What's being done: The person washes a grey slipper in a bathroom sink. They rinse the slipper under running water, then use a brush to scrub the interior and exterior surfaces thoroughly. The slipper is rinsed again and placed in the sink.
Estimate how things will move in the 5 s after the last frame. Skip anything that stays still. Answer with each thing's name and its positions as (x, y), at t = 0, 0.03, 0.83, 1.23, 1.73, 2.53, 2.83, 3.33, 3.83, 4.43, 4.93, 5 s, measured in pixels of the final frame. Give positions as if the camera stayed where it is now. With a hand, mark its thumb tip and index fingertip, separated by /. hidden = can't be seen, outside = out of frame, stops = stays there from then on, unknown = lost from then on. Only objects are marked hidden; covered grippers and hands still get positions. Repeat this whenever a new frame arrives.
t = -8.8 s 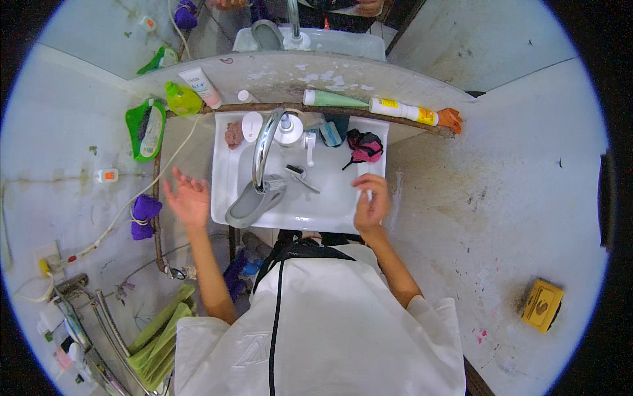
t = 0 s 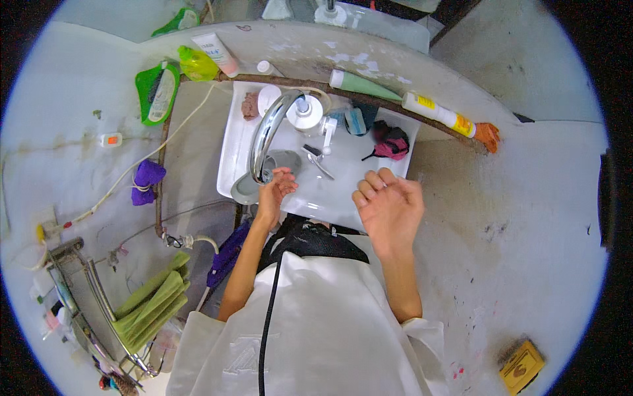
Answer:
left hand: (280, 173)/(288, 170) (280, 173)/(289, 170) (276, 167)/(288, 168) (281, 157)/(297, 156) (287, 155)/(305, 156) (292, 141)/(308, 145) (287, 142)/(305, 146) (282, 142)/(291, 145) (296, 142)/(293, 151) (258, 163)/(259, 155) unknown
right hand: (407, 179)/(395, 189) (400, 177)/(390, 188) (347, 156)/(335, 162) (329, 150)/(327, 150) (304, 160)/(292, 167) (284, 164)/(284, 157) (274, 158)/(278, 148) (284, 162)/(278, 157) (305, 181)/(308, 177) (367, 189)/(367, 185) (384, 331)/(406, 294) (385, 345)/(408, 306)

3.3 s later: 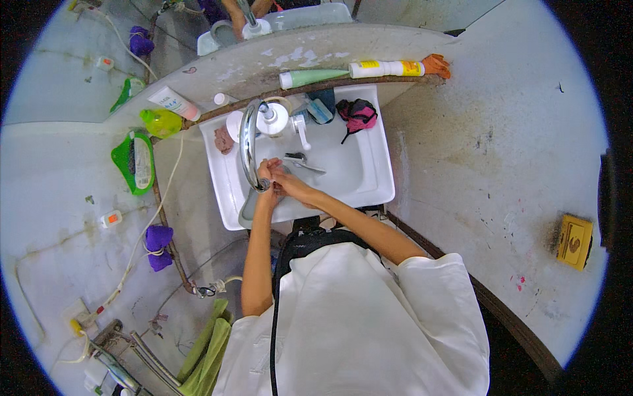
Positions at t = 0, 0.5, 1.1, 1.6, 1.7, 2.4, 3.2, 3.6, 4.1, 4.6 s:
left hand: (264, 159)/(273, 159) (277, 154)/(277, 162) (252, 188)/(250, 180) unknown
right hand: (273, 175)/(267, 174) (298, 179)/(301, 176) (357, 163)/(355, 160) (414, 227)/(413, 186) (423, 240)/(421, 196) (466, 240)/(462, 200) (347, 270)/(358, 241) (275, 176)/(271, 185) (280, 146)/(280, 151) (293, 148)/(288, 146)

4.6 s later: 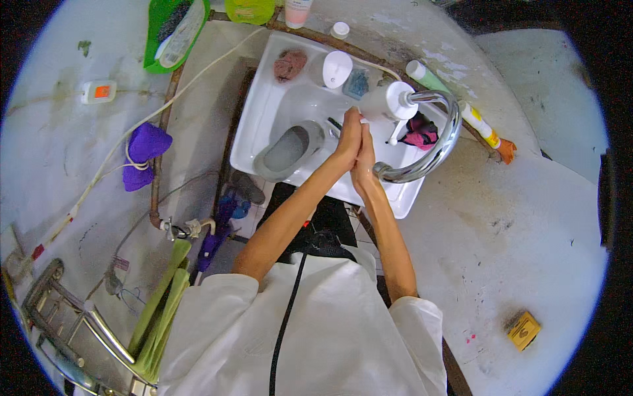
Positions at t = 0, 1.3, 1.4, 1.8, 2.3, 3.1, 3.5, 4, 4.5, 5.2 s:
left hand: (350, 106)/(357, 109) (291, 112)/(295, 129) (290, 105)/(292, 111) (286, 118)/(290, 103) (271, 134)/(271, 114) (250, 135)/(240, 123) (255, 134)/(245, 130) (249, 118)/(243, 112) (249, 129)/(246, 124) (250, 132)/(247, 128)
right hand: (367, 128)/(354, 119) (370, 141)/(368, 150) (382, 154)/(378, 165) (383, 153)/(380, 148) (386, 171)/(397, 163) (376, 191)/(377, 188) (376, 193)/(378, 191) (379, 183)/(382, 183) (378, 189)/(382, 190) (375, 195)/(379, 189)

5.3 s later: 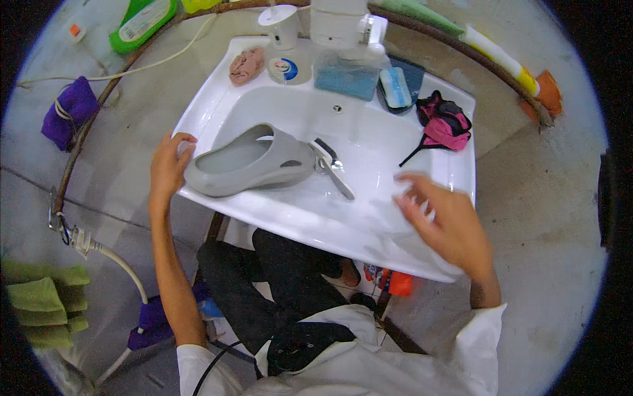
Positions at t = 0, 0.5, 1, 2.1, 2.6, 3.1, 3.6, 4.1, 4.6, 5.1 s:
grey slipper: (251, 162) (251, 162) (251, 162) (251, 162) (251, 162) (251, 162) (251, 162) (251, 162) (268, 162) (270, 156)
white scrub brush with black bristles: (331, 169) (331, 169) (331, 169) (334, 152) (341, 173) (357, 145) (357, 107) (354, 103) (374, 154) (372, 153)
left hand: (192, 147)/(191, 142) (194, 144)/(193, 140) (193, 140)/(192, 136) (187, 140)/(184, 136) (186, 139)/(184, 137) (188, 139)/(185, 136) (189, 138)/(184, 136) (178, 134)/(176, 125) (273, 143)/(277, 138) (289, 157)/(297, 150)
right hand: (401, 204)/(405, 185) (391, 34)/(373, 53) (376, 55)/(365, 68) (347, 172)/(345, 150) (354, 184)/(363, 173) (365, 145)/(368, 140) (373, 119)/(358, 95) (365, 117)/(354, 103) (386, 152)/(378, 148) (386, 154)/(374, 147)

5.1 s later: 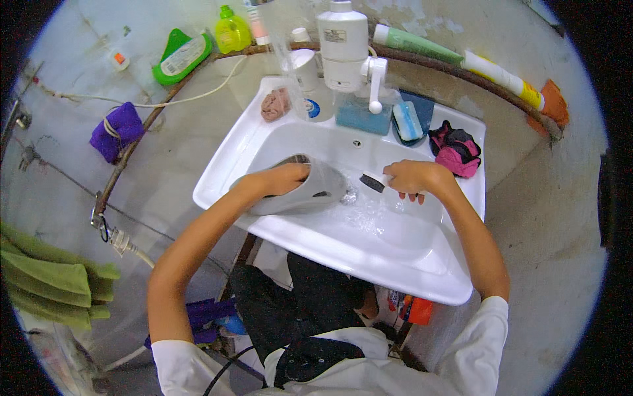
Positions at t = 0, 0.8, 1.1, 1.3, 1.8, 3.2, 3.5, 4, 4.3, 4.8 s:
grey slipper: (295, 187) (213, 118) (233, 116) (232, 115) (230, 124) (226, 162) (228, 162) (224, 163) stops
white scrub brush with black bristles: (386, 184) (394, 183) (393, 183) (391, 185) (392, 183) (380, 152) (397, 130) (395, 111) (395, 113) (407, 101)
white faucet lever handle: (377, 84) (377, 84) (377, 84) (377, 84) (377, 84) (377, 84) (377, 84) (381, 68) (379, 66) (378, 74)
left hand: (311, 188)/(320, 182) (213, 128)/(208, 110) (234, 113)/(223, 103) (235, 116)/(224, 104) (226, 118)/(225, 103) (224, 156)/(226, 144) stops
right hand: (399, 185)/(390, 179) (403, 184)/(399, 180) (401, 185)/(399, 182) (400, 186)/(398, 184) (400, 183)/(398, 182) (387, 159)/(381, 149) (399, 143)/(385, 124) (393, 116)/(382, 113) (390, 115)/(378, 112) (400, 102)/(384, 74)

